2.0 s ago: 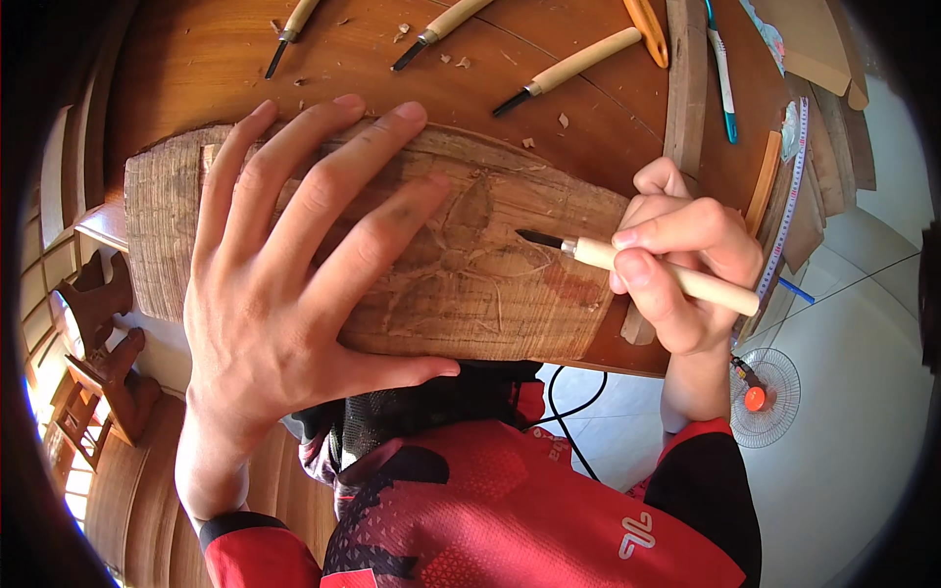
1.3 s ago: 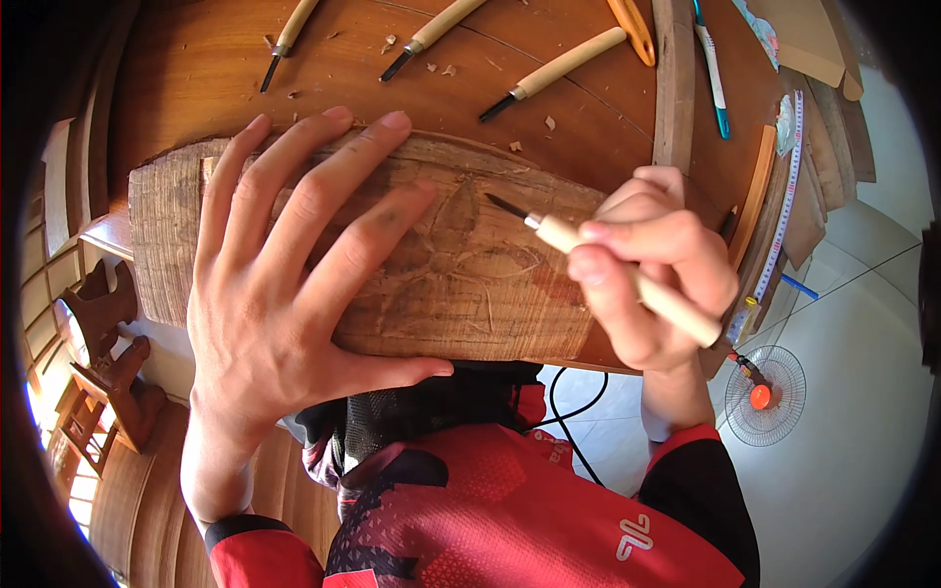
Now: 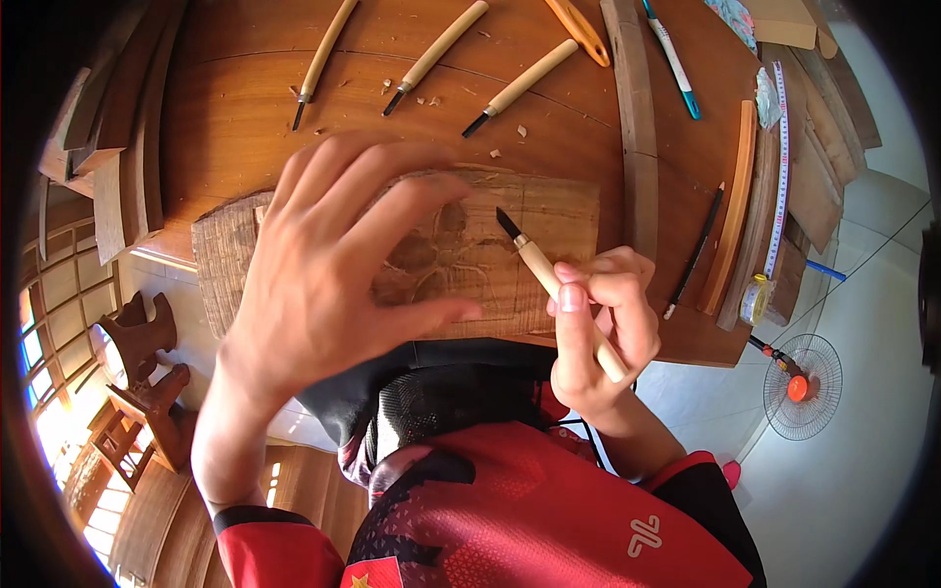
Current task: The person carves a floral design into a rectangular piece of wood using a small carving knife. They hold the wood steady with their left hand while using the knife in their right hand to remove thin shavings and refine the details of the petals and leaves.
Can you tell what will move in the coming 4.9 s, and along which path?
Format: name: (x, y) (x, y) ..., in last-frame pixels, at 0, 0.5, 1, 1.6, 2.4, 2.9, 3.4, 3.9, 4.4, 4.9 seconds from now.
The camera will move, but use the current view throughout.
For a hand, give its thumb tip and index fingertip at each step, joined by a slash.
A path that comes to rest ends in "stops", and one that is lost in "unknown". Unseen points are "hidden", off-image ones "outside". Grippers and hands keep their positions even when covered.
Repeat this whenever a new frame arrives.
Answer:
wooden-handled carving knife: (559, 290) (554, 281) (548, 285) (560, 280) (580, 273) (567, 265) (544, 265) (569, 262) (564, 263) (550, 268)
left hand: (453, 311)/(453, 185) (480, 305)/(517, 172) (488, 320)/(525, 119) (392, 371)/(343, 164) (363, 364)/(301, 192) (365, 361)/(295, 183) (285, 312)/(194, 200) (222, 298)/(182, 200) (185, 299)/(175, 203) (184, 294)/(175, 202)
right hand: (552, 287)/(564, 290) (551, 285)/(563, 287) (541, 286)/(553, 292) (544, 294)/(563, 274) (593, 287)/(596, 244) (572, 275)/(561, 242) (555, 274)/(540, 243) (574, 273)/(562, 241) (570, 274)/(554, 240) (555, 280)/(544, 248)

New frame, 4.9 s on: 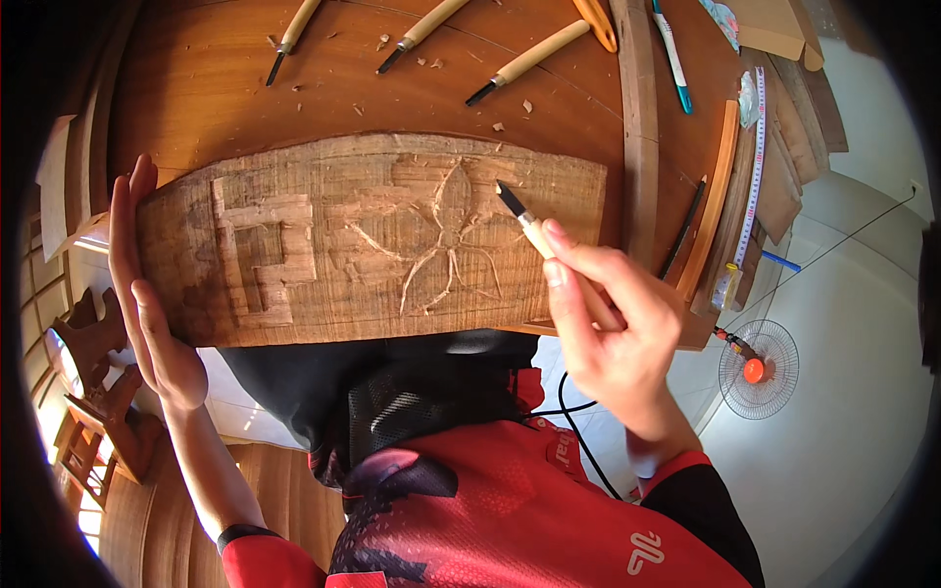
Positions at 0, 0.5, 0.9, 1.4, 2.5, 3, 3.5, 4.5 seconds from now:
wooden-handled carving knife: (553, 251) (561, 236) (545, 234) (537, 237) (527, 249) (534, 239) (548, 228) (559, 227)
right hand: (555, 264)/(549, 230) (566, 253)/(554, 217) (554, 248)/(542, 215) (547, 252)/(533, 218) (535, 264)/(528, 233) (536, 252)/(527, 219) (552, 242)/(539, 211) (571, 240)/(550, 206)

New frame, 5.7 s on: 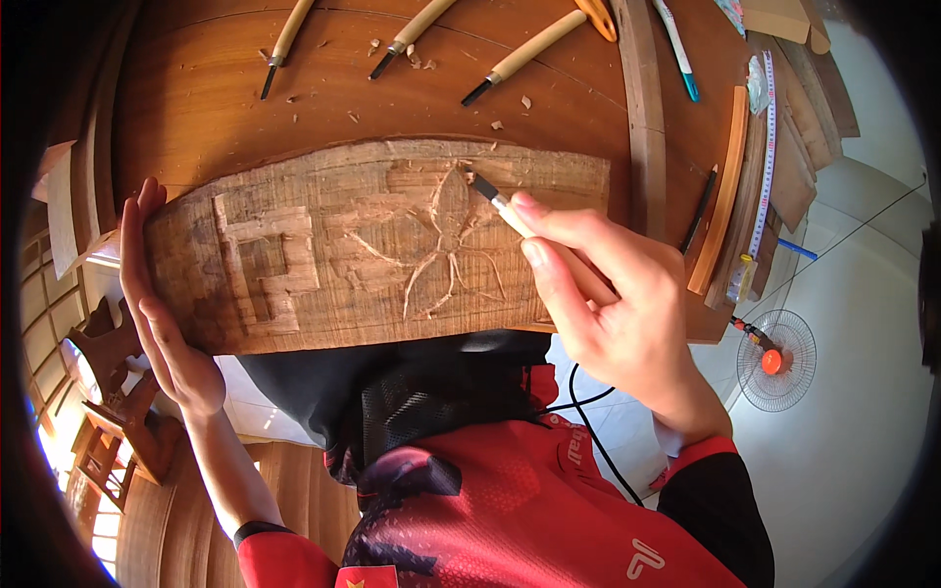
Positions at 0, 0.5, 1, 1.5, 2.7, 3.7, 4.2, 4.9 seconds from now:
wooden-handled carving knife: (529, 231) (538, 217) (569, 215) (563, 239) (555, 233) (549, 238) (566, 210) (553, 232)
right hand: (540, 244)/(525, 211) (555, 232)/(530, 211) (577, 236)/(556, 197) (572, 253)/(558, 217) (562, 245)/(548, 211) (556, 248)/(540, 217) (566, 223)/(550, 198) (555, 238)/(539, 202)

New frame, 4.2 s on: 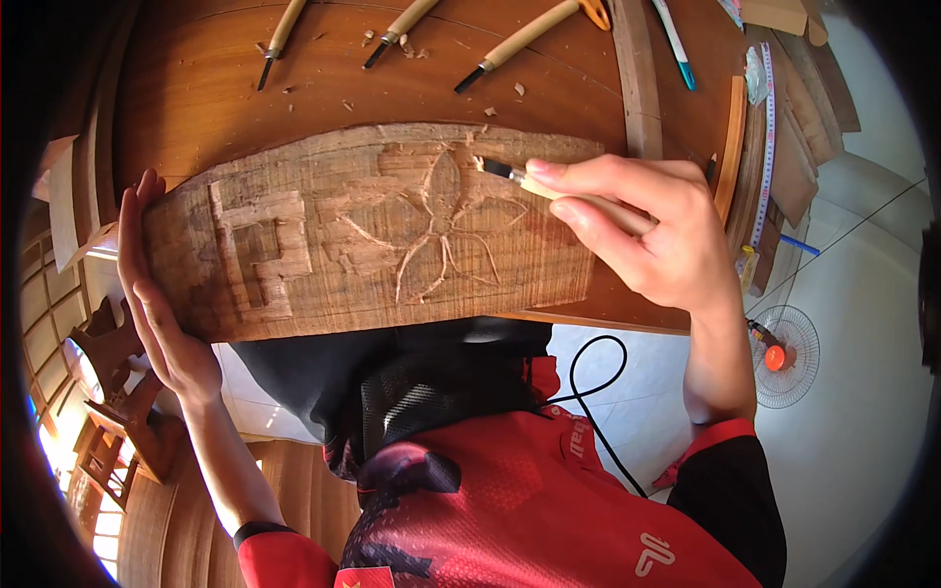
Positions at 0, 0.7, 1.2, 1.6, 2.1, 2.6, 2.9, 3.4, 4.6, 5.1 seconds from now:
wooden-handled carving knife: (559, 193) (546, 215) (560, 214) (526, 234) (528, 205) (537, 210) (528, 215) (529, 209) (518, 224) (525, 192)
right hand: (560, 206)/(542, 181) (548, 221)/(531, 186) (561, 229)/(552, 194) (523, 241)/(515, 204) (533, 219)/(525, 189) (538, 220)/(528, 187) (533, 223)/(522, 193) (533, 224)/(521, 192) (516, 234)/(511, 207) (533, 201)/(515, 187)

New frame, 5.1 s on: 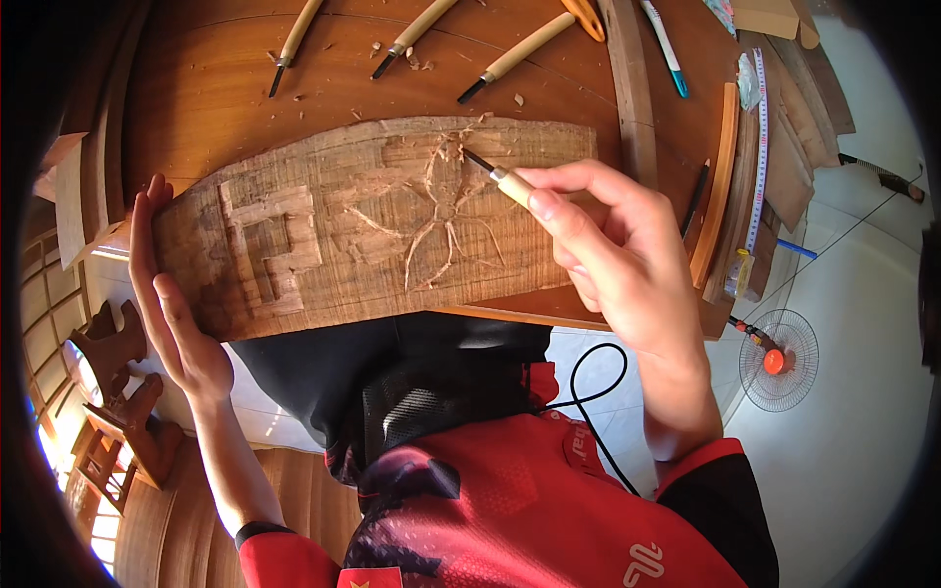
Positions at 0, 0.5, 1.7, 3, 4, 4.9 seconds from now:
wooden-handled carving knife: (526, 196) (545, 187) (560, 171) (506, 204) (498, 200) (543, 194)
right hand: (534, 204)/(516, 191) (557, 199)/(538, 169) (563, 192)/(540, 158) (518, 226)/(510, 193) (513, 225)/(495, 182) (547, 210)/(529, 172)

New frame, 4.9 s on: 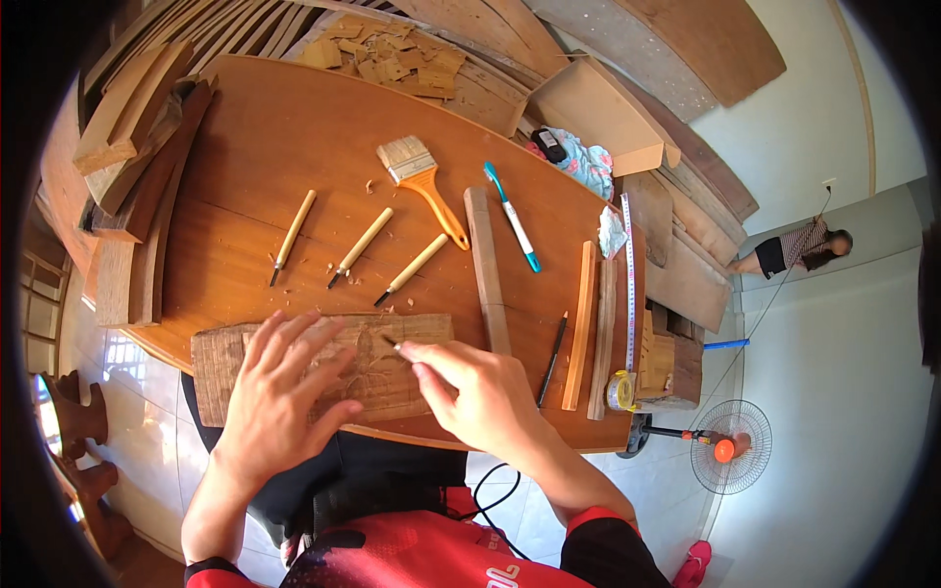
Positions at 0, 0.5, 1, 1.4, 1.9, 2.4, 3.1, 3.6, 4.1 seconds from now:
wooden-handled carving knife: (419, 360) (421, 360) (420, 354) (444, 353) (445, 372) (449, 366) (457, 364) (449, 364) (461, 364)
left hand: (354, 406)/(346, 354) (367, 391)/(368, 346) (326, 345)/(328, 300) (257, 306)/(257, 299) (245, 380)/(243, 344) (241, 373)/(235, 326) (246, 371)/(239, 326) stops
right hand: (423, 369)/(410, 348) (422, 384)/(415, 354) (422, 371)/(407, 348) (444, 362)/(436, 341) (456, 370)/(443, 351) (456, 368)/(447, 354) (465, 370)/(455, 357) (458, 371)/(447, 357) (466, 369)/(458, 356)

